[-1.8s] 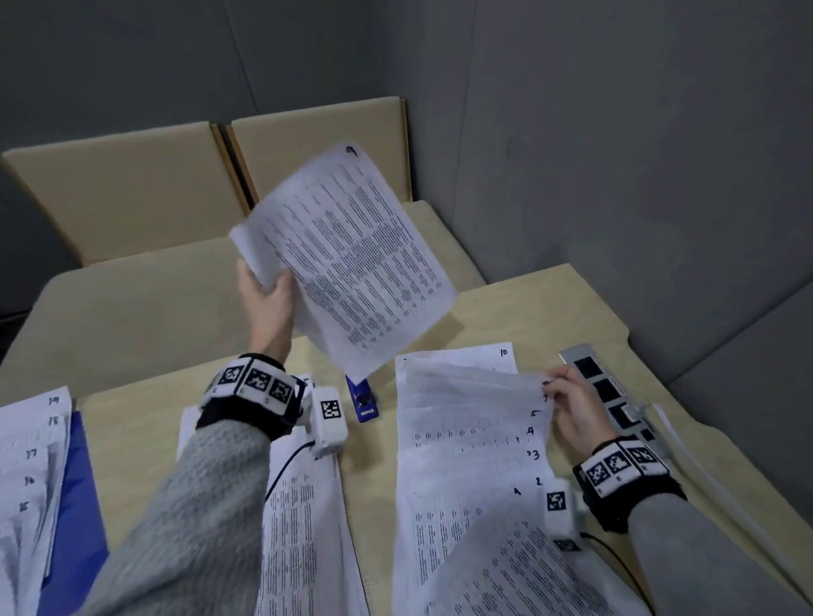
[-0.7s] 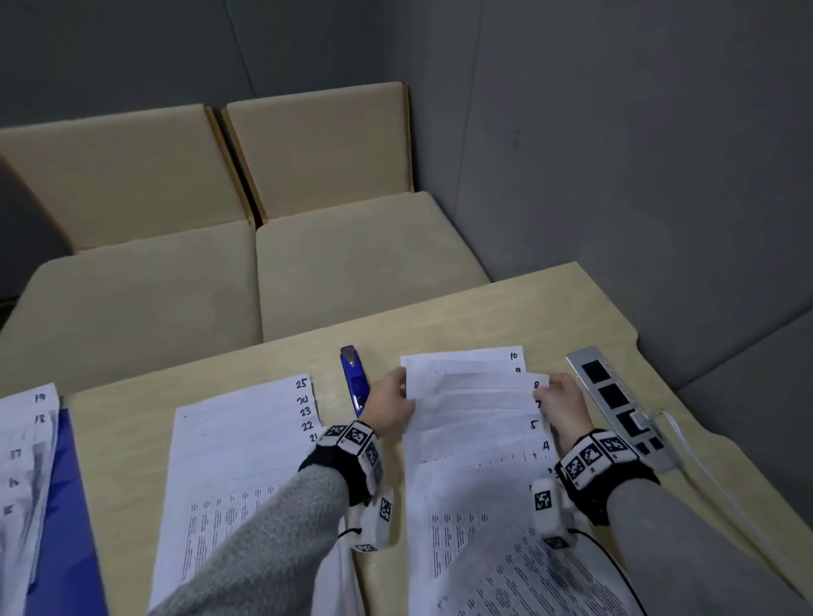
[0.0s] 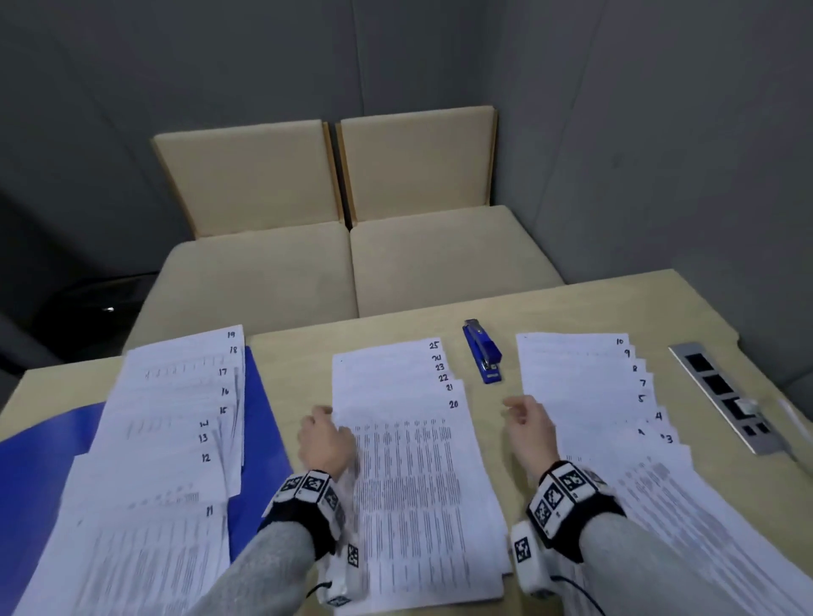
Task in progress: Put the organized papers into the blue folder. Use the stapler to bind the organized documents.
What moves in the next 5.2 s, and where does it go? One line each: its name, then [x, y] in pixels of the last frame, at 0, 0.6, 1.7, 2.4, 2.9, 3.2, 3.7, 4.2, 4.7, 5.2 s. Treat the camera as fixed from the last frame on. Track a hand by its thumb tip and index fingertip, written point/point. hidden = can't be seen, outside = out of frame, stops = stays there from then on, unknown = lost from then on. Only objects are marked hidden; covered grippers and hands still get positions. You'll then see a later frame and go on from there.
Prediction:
paper stack numbered 11–19: [159, 483] [159, 483] [159, 483] [159, 483] [159, 483] [159, 483] [188, 512] [192, 524] [200, 514] [205, 491]
paper stack numbered 20–25: [409, 470] [401, 473] [402, 451] [366, 351] [367, 358] [370, 428] [369, 447] stops
left hand: [338, 430]/[329, 412] [340, 440]/[325, 428] [349, 435]/[336, 426] [322, 344]/[300, 327] [321, 352]/[314, 343] [308, 402]/[295, 387] [133, 530]/[146, 493] [137, 512]/[140, 508] [150, 490]/[146, 485] [164, 466]/[182, 431]
right hand: [516, 416]/[506, 402] [473, 437]/[473, 423] [451, 419]/[451, 411] [412, 327]/[433, 297] [427, 348]/[432, 330] [426, 404]/[417, 394] [320, 461]/[312, 446] [234, 500]/[230, 495] [222, 463]/[225, 463] [220, 450]/[219, 446]

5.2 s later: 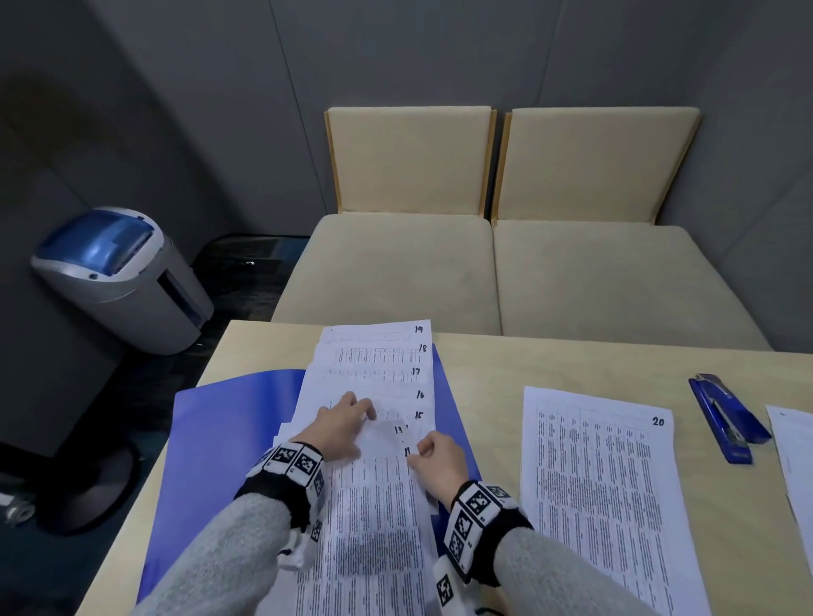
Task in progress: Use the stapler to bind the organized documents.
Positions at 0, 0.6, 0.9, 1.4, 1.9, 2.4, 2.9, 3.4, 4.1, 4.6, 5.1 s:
paper stack numbered 11–19: [371, 483] [375, 465] [366, 473] [371, 475] [425, 469] [622, 354] [602, 433] [612, 418] [595, 406] [614, 517] [632, 524]
left hand: [356, 454]/[372, 422] [361, 384]/[370, 352] [303, 410]/[273, 427] [326, 457]/[319, 448] [365, 414]/[374, 392] [534, 392]/[509, 363] [534, 400]/[504, 356] [538, 396]/[513, 358] [532, 369]/[509, 343] [547, 459]/[527, 432] [569, 456]/[531, 420]
right hand: [411, 454]/[418, 452] [424, 432]/[432, 416] [416, 449]/[439, 428] [421, 457]/[435, 447] [485, 441]/[505, 398] [662, 402]/[695, 364] [693, 426]/[709, 388] [689, 385]/[729, 355] [684, 380]/[709, 346] [706, 526]/[673, 501] [701, 483]/[696, 472]

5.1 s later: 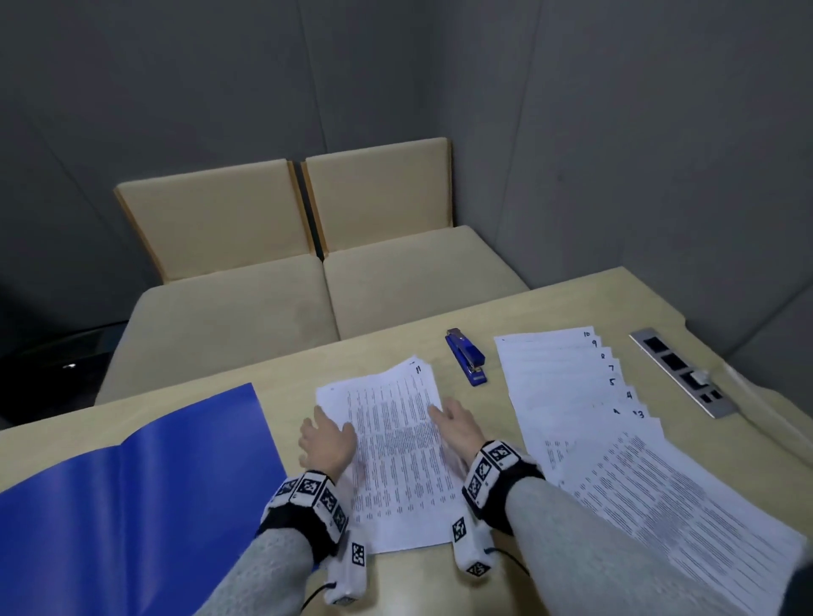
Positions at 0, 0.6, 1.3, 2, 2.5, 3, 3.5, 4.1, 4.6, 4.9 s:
paper stack with page 1 on top: [616, 457] [624, 480] [623, 487] [585, 461] [579, 446] [580, 404] [587, 301] [569, 346] [457, 404] [396, 451]
left hand: [345, 426]/[317, 410] [591, 512]/[558, 462] [560, 429]/[544, 411] [534, 420]/[504, 418] [530, 409]/[508, 408] [530, 365]/[525, 344] [542, 317]/[530, 300] [526, 348]/[516, 331] [398, 393]/[390, 382] [332, 454]/[311, 443]
right hand: [430, 406]/[439, 401] [665, 506]/[694, 472] [677, 467]/[678, 466] [626, 468]/[663, 452] [615, 430]/[636, 421] [618, 403]/[615, 386] [602, 317]/[623, 293] [615, 357]/[619, 323] [512, 400]/[504, 377] [446, 434]/[451, 423]

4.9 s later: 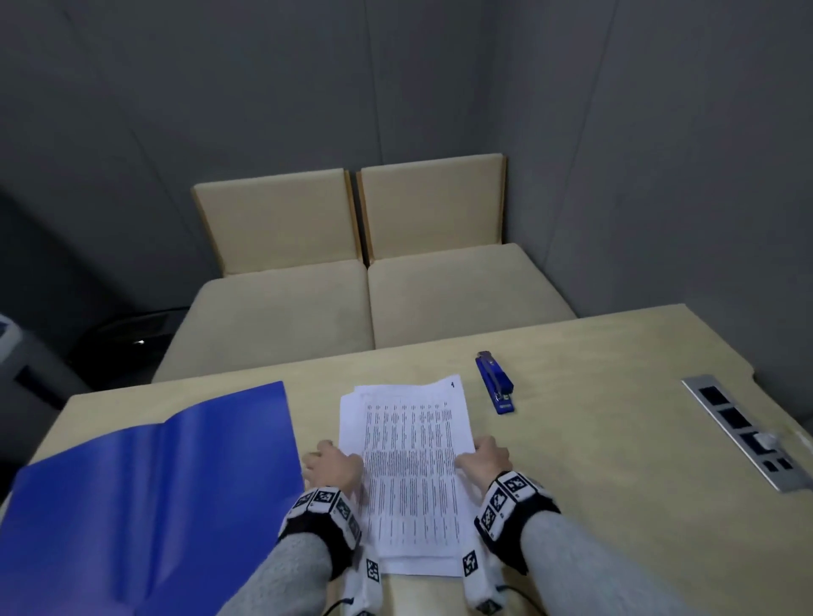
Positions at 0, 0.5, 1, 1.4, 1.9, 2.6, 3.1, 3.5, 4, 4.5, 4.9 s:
paper stack with page 1 on top: [410, 470] [413, 476] [423, 466] [413, 372] [416, 388] [441, 404] [437, 409] [440, 410] [444, 410] [450, 395] [437, 416]
left hand: [347, 462]/[329, 448] [363, 458]/[339, 461] [374, 455]/[377, 444] [375, 380]/[358, 363] [364, 360]/[360, 352] [366, 376]/[349, 376] [377, 385]/[362, 376] [360, 352]/[360, 365] [440, 377]/[408, 376] [455, 368]/[472, 344] [395, 364]/[392, 342]
right hand: [464, 461]/[471, 450] [460, 454]/[475, 458] [469, 456]/[466, 438] [444, 365]/[464, 342] [465, 342]/[470, 331] [504, 383]/[497, 372] [513, 400]/[526, 370] [528, 395]/[512, 362] [520, 389]/[514, 384] [540, 404]/[565, 369] [488, 377]/[484, 367]

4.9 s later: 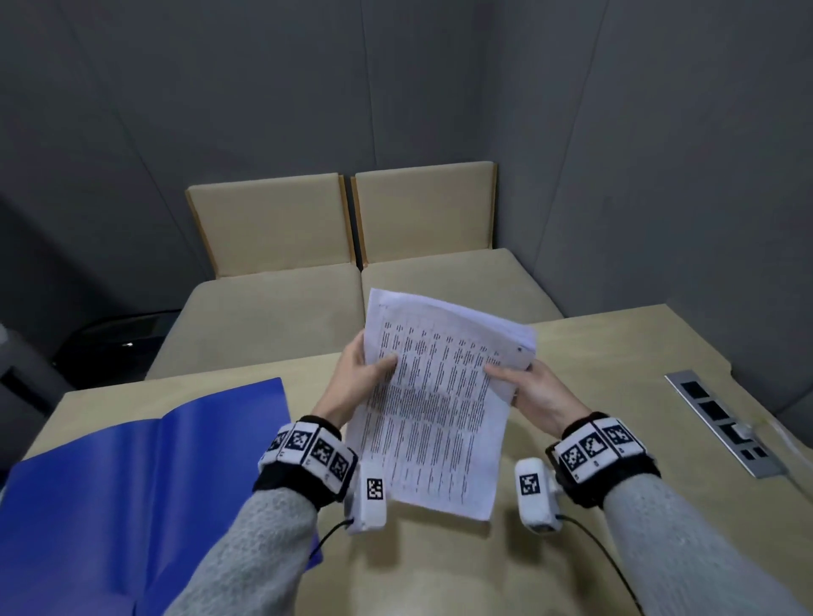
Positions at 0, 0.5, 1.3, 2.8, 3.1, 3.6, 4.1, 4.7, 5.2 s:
blue stapler: [479, 360] [479, 360] [479, 360] [384, 331] [374, 349] [371, 355] [370, 360] [357, 367] [360, 369]
paper stack with page 1 on top: [436, 404] [426, 385] [441, 501] [445, 497] [440, 500] stops
left hand: [396, 354]/[393, 334] [387, 372]/[378, 359] [402, 444]/[382, 445] [382, 414]/[379, 412] [383, 412]/[382, 417] [385, 405]/[382, 410] [381, 418]/[373, 417] [376, 425]/[371, 424] [377, 418]/[368, 415]
right hand: [484, 366]/[480, 359] [479, 355]/[490, 334] [488, 419]/[466, 410] [393, 359]/[408, 357] [386, 373]/[402, 375] [382, 372]/[398, 370] [378, 373]/[389, 385] [361, 375]/[373, 391] [361, 374]/[373, 389]

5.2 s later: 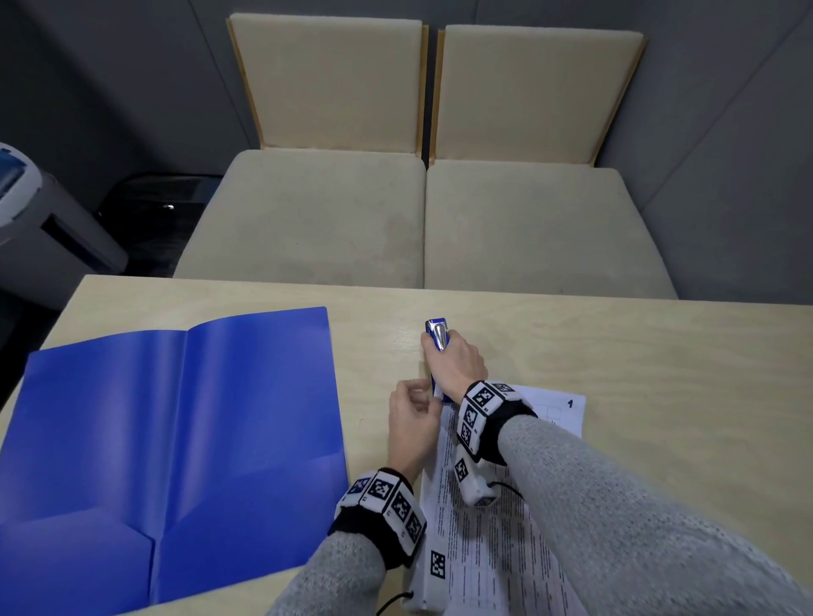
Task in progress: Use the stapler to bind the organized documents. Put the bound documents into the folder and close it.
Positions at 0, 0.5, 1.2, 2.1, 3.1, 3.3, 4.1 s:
blue stapler: [437, 343] [442, 340] [546, 341] [685, 507] stops
blue folder: [171, 457] [171, 457] [171, 457] [171, 457] [169, 467] [168, 468] [240, 464]
paper stack with page 1 on top: [502, 514] [506, 511] [514, 506] [412, 492] [468, 496] [468, 494] [556, 424]
left hand: [440, 394]/[428, 385] [463, 392]/[446, 381] [457, 421]/[450, 406] [312, 408]/[313, 404] [285, 529]/[261, 456] [267, 557]/[250, 459] [304, 515]/[328, 475]
right hand: [428, 333]/[437, 351] [428, 328]/[442, 346] [548, 308]/[549, 325] [470, 462]/[458, 427] [527, 503]/[537, 477] [526, 502]/[536, 478] [600, 462]/[586, 435]

